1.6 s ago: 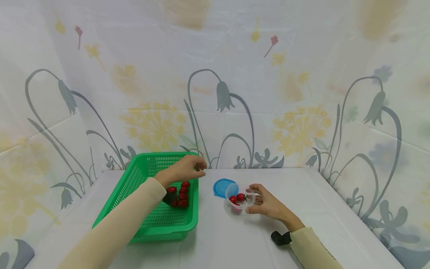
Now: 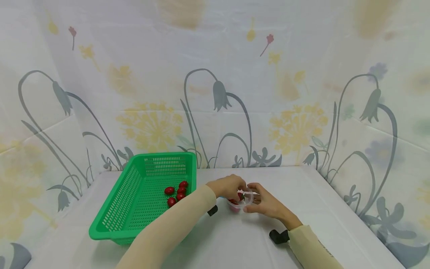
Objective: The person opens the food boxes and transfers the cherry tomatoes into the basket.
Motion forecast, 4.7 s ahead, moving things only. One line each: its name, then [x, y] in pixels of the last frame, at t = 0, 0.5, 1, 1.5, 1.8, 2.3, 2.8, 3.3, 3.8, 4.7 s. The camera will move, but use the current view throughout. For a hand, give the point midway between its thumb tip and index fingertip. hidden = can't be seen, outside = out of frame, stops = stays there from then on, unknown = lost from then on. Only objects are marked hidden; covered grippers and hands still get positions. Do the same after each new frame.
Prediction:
red cherry tomato: [240, 198] [241, 199] [242, 200] [243, 200] [243, 199] [236, 191] [216, 178] [198, 176] [185, 179] [172, 190]
left hand: [244, 196] [244, 198] [246, 203] [247, 203] [246, 201] [239, 193] [220, 180] [202, 178] [190, 181] [176, 191]

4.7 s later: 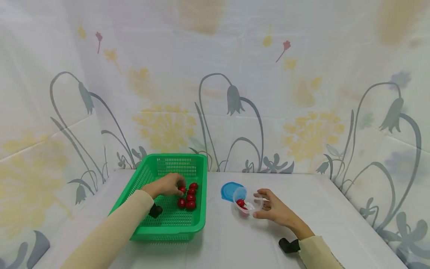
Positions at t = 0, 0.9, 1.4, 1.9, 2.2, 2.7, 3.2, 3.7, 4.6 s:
left hand: [187, 192] [193, 182] [223, 177] [247, 185] [251, 196] [250, 201] [251, 204] [250, 208] [250, 204]

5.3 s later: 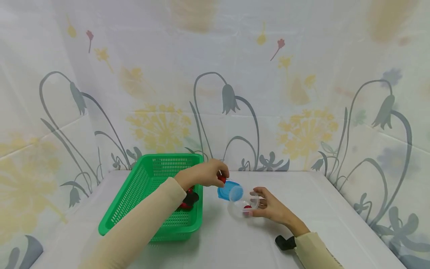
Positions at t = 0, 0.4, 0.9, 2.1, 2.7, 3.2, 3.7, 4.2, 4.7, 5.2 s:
red cherry tomato: [222, 179] [196, 177] [172, 184] [167, 196] stops
left hand: [228, 183] [203, 181] [183, 191] [179, 192] [209, 183] [230, 185] [246, 192] [248, 200] [245, 205] [246, 205]

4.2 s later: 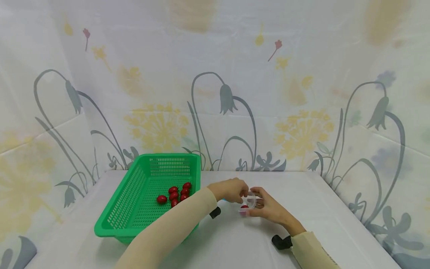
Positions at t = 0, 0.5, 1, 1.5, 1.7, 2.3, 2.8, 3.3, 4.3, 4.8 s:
red cherry tomato: [245, 209] [245, 209] [245, 209] [247, 205] [247, 205] [246, 203] [242, 188] [217, 176] [169, 196] [165, 203]
left hand: [245, 200] [243, 204] [244, 205] [248, 205] [248, 206] [247, 204] [244, 190] [220, 179] [172, 197] [168, 200]

